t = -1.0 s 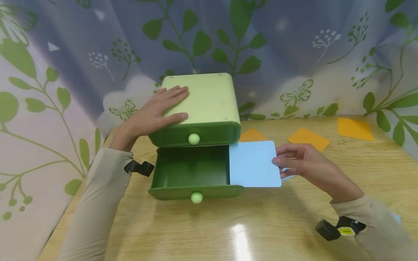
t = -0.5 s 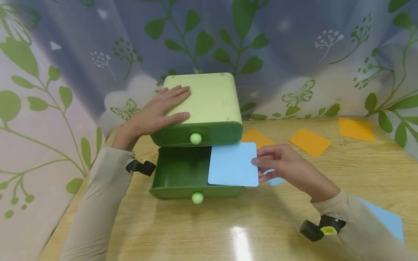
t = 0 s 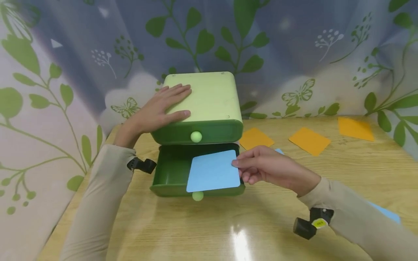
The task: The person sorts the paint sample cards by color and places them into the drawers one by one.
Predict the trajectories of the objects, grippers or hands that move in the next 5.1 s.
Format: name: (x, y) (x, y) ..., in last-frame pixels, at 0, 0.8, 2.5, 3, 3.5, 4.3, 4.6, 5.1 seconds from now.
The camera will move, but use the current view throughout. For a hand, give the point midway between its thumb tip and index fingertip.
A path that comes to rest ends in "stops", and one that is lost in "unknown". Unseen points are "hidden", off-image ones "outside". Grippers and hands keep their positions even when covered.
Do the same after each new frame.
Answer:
light blue square card: (214, 171) (189, 171) stops
light blue square card: (387, 215) (387, 215) hidden (349, 211) (314, 195) (245, 179) (225, 173) (210, 153)
right hand: (233, 166) (256, 155) unknown

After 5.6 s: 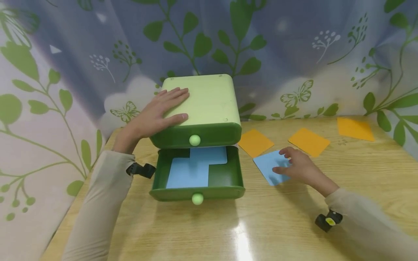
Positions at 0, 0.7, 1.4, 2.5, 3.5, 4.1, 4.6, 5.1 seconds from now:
light blue square card: (274, 167) (281, 172) (280, 187) (238, 187) (210, 164) (210, 164) (210, 164) hidden
green drawer with round knob: (197, 181) (197, 181) (197, 181) (197, 181) (197, 181) (198, 180) (198, 173) (199, 156)
right hand: (272, 160) (280, 169) (285, 171) (250, 166) (236, 187) (201, 210) (197, 198) (198, 169)

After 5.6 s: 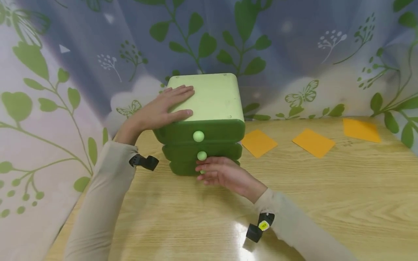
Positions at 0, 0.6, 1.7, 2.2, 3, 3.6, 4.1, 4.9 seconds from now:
green drawer with round knob: (200, 168) (203, 168) (204, 170) (204, 181) (201, 197) stops
right hand: (201, 165) (201, 169) (201, 174) (199, 192) (195, 217) (209, 227) (253, 140) (258, 148)

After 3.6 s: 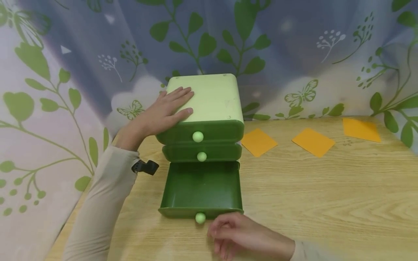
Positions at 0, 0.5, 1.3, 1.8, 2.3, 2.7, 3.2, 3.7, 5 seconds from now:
orange square card: (259, 142) (259, 142) (256, 143) (260, 146) (269, 150) (262, 173) (233, 182) (210, 188) (199, 193)
right hand: (209, 226) (252, 140) (258, 148) (268, 142) (280, 149) (278, 170) (245, 178) (217, 178) (308, 144)

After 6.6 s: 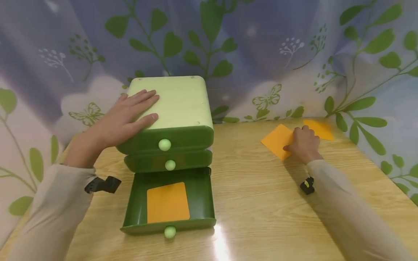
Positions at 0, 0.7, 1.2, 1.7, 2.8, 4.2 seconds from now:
orange square card: (280, 141) (273, 144) (256, 165) (238, 184) (186, 196) (181, 205)
right hand: (285, 142) (284, 145) (270, 166) (254, 181) (201, 195) (302, 142)

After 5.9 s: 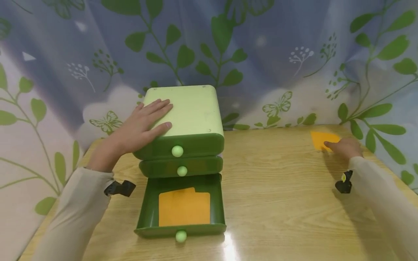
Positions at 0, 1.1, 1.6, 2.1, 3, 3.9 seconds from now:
orange square card: (326, 141) (318, 142) (307, 149) (294, 157) (252, 197) (209, 199)

